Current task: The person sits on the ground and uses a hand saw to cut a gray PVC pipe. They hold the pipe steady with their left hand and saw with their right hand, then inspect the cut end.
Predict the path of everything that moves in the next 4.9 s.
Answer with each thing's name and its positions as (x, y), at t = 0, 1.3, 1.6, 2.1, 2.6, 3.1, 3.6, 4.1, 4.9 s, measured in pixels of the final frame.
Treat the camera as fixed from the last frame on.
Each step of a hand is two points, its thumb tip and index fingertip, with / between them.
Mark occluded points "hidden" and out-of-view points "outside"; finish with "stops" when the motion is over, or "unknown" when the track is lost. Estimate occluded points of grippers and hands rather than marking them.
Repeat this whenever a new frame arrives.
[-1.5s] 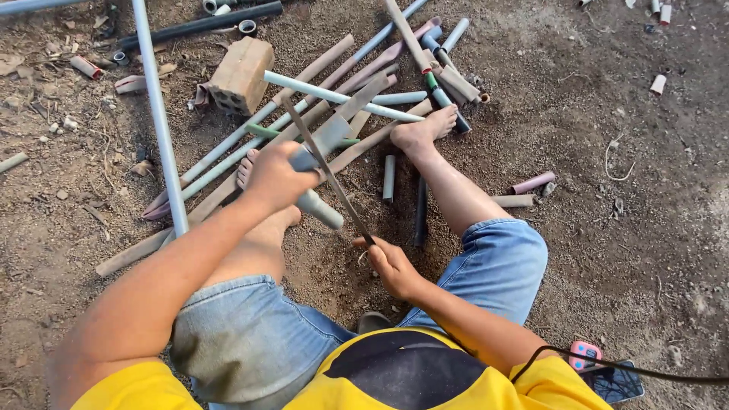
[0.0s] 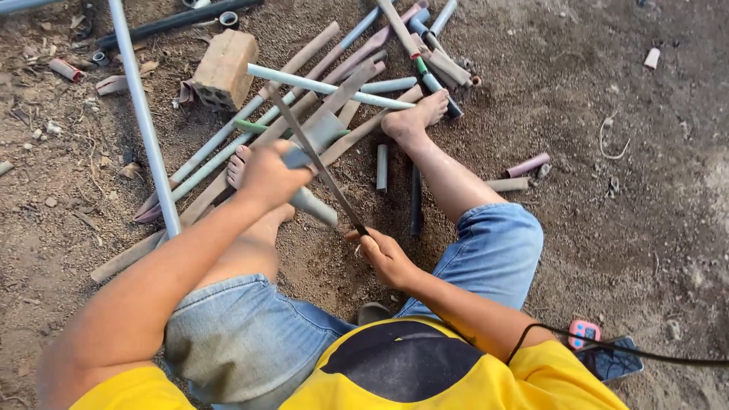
gray PVC pipe with elbow joint: (298, 155) (273, 134) (287, 144) (294, 150) (291, 146) (258, 140) (273, 157) (284, 166) (276, 148)
hand saw: (319, 165) (380, 181) (384, 167) (346, 201) (336, 183) (328, 185) (335, 186) (325, 177) (324, 189)
left hand: (310, 179)/(303, 171) (287, 150)/(277, 131) (299, 156)/(289, 142) (301, 160)/(295, 159) (303, 156)/(291, 148) (274, 150)/(265, 147) (287, 169)/(280, 160) (295, 175)/(285, 159) (309, 149)/(285, 159)
right hand: (367, 238)/(345, 242) (398, 255)/(383, 250) (401, 249)/(387, 243) (392, 252)/(378, 243) (391, 248)/(375, 244) (392, 247)/(378, 243) (388, 244)/(370, 244) (381, 236)/(364, 240) (382, 245)/(360, 247)

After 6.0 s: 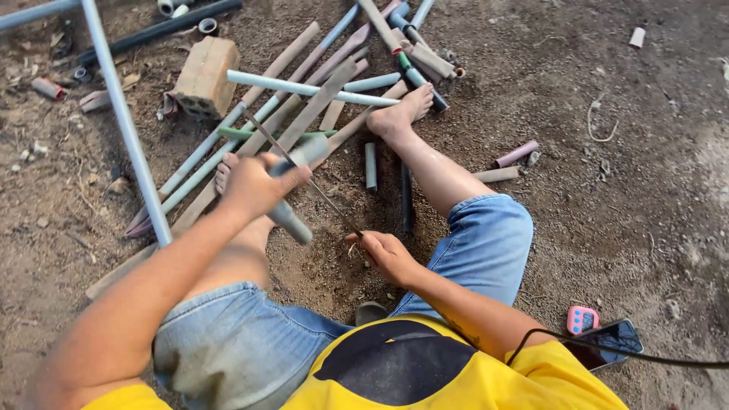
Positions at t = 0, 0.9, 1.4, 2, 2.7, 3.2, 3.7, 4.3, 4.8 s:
gray PVC pipe with elbow joint: (282, 169) (281, 169) (289, 176) (298, 186) (267, 164) (263, 160) (266, 160) (281, 174) (283, 175)
hand saw: (305, 175) (309, 184) (310, 184) (306, 181) (308, 191) (309, 194) (314, 198) (319, 203) (316, 194)
left hand: (308, 166)/(281, 180) (289, 191)/(283, 178) (295, 196)/(290, 184) (304, 206)/(296, 199) (286, 183)/(277, 173) (287, 179)/(275, 169) (286, 174)/(274, 167) (296, 195)/(285, 188) (292, 195)/(286, 186)
right hand: (366, 237)/(347, 246) (366, 241)/(347, 250) (371, 245)/(350, 254) (368, 240)/(346, 252) (370, 246)/(349, 258) (370, 250)/(350, 260) (373, 253)/(352, 263) (376, 256)/(363, 277) (376, 250)/(355, 261)

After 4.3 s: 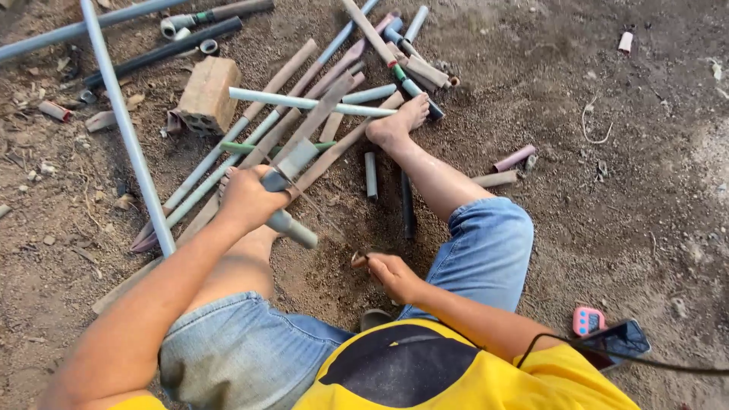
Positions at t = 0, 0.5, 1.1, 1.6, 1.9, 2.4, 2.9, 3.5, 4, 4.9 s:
gray PVC pipe with elbow joint: (276, 180) (277, 181) (294, 194) (296, 190) (267, 171) (265, 169) (279, 176) (279, 178) (271, 176) (318, 200)
hand saw: (313, 207) (310, 198) (308, 193) (305, 185) (320, 207) (313, 200) (309, 191) (322, 211) (323, 209) (357, 220)
left hand: (291, 200)/(280, 194) (287, 200)/(281, 192) (300, 215)/(297, 205) (300, 212)/(293, 203) (282, 187)/(274, 179) (280, 189)/(274, 181) (289, 196)/(282, 189) (286, 199)/(281, 188) (280, 193)/(272, 186) (321, 214)/(311, 197)
right hand: (371, 257)/(360, 278) (372, 251)/(352, 263) (364, 240)/(352, 262) (366, 239)/(345, 252) (379, 254)/(357, 263) (371, 247)/(349, 254) (369, 245)/(348, 254) (384, 255)/(368, 264) (381, 252)/(374, 258) (395, 259)/(390, 264)

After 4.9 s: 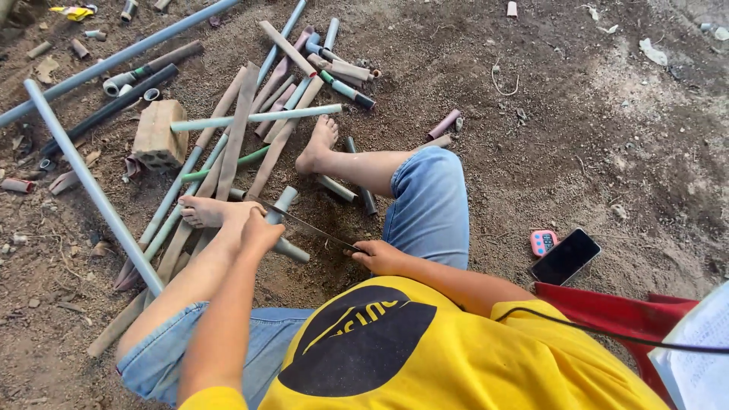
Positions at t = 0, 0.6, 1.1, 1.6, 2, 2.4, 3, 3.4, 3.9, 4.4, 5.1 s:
gray PVC pipe with elbow joint: (273, 218) (286, 218) (280, 225) (290, 231) (295, 234) (292, 233) (285, 230) (287, 228) (279, 226) (273, 223) (264, 233)
hand saw: (310, 225) (307, 222) (301, 228) (298, 230) (300, 232) (291, 224) (281, 222) (279, 221) (273, 219) (271, 217) (276, 232)
left hand: (279, 230)/(266, 217) (288, 227)/(280, 218) (281, 239)/(279, 232) (293, 248)/(289, 243) (294, 247)/(290, 239) (289, 253)/(291, 241) (287, 246)/(281, 238) (282, 243)/(279, 234) (275, 239)/(273, 231) (269, 237)/(270, 229) (263, 243)/(262, 238)
right hand: (354, 252)/(352, 258) (358, 257)/(340, 235) (359, 263)/(334, 240) (357, 262)/(336, 242) (356, 261)/(336, 243) (355, 255)/(333, 235) (329, 248)/(307, 228) (327, 251)/(305, 229) (322, 249)/(300, 228) (321, 247)/(296, 226) (330, 258)/(304, 241)

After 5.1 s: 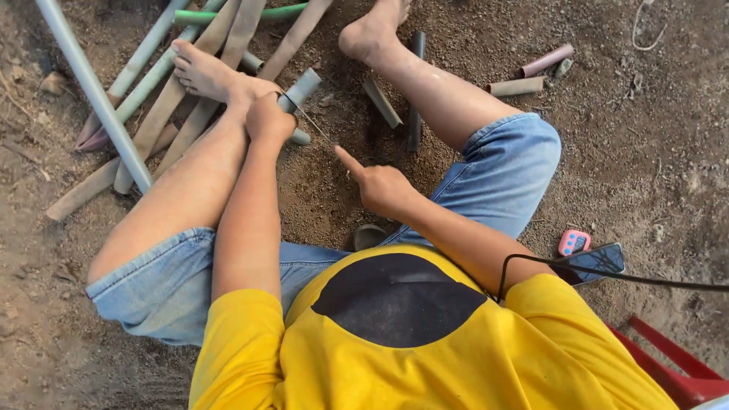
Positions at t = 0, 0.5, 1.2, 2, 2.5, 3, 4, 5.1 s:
gray PVC pipe with elbow joint: (286, 104) (287, 101) (302, 95) (300, 96) (295, 87) (313, 93) (305, 96) (301, 93)
hand saw: (308, 118) (301, 106) (306, 90) (301, 95) (305, 93) (360, 113) (337, 95) (325, 101)
left hand: (283, 118)/(282, 109) (283, 119)/(281, 107) (302, 117)/(298, 103) (304, 117)/(298, 106) (299, 105)/(284, 77) (318, 95)/(314, 77) (312, 87)/(304, 82) (305, 85)/(305, 85)
right hand: (364, 175)/(341, 143) (351, 162)/(329, 131) (367, 173)/(362, 130) (361, 160)/(357, 130) (355, 156)/(346, 122) (371, 169)/(374, 134) (363, 141)/(351, 110) (372, 181)/(358, 143)

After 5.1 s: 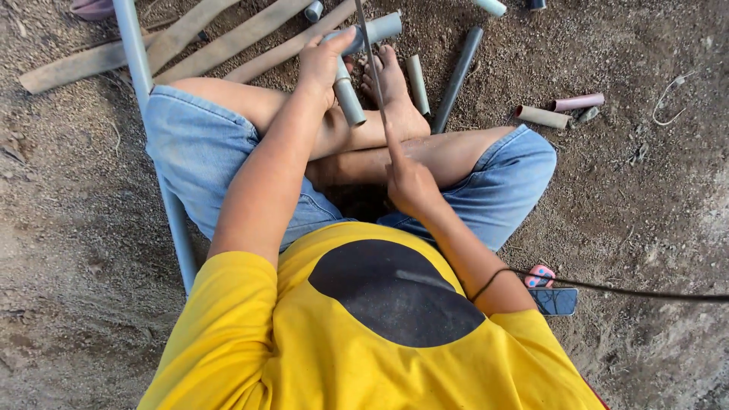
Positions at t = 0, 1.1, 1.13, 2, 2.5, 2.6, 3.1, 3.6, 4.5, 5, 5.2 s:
gray PVC pipe with elbow joint: (344, 43) (347, 46) (349, 49) (341, 49) (325, 36) (319, 29) (354, 60) (358, 66) (368, 75) (351, 67) (357, 67)
hand saw: (371, 63) (373, 66) (375, 66) (382, 38) (362, 21) (354, 33) (383, 15) (381, 24) (379, 34) (366, 69) (370, 39)
left hand: (353, 35)/(350, 36) (354, 36)/(348, 35) (358, 40)/(353, 38) (358, 38)/(337, 37) (341, 26)/(326, 27) (330, 15)/(312, 19) (366, 75)/(359, 51) (358, 90)/(352, 59) (355, 90)/(357, 77) (343, 83)/(343, 72) (345, 89)/(345, 81)
right hand: (393, 167)/(394, 123) (392, 179)/(394, 132) (395, 179)/(395, 131) (374, 140)/(398, 90) (370, 142)/(385, 92) (366, 156)/(376, 120) (371, 125)/(393, 73) (370, 139)/(393, 83) (383, 156)/(398, 103) (384, 173)/(391, 124) (380, 138)/(386, 84)

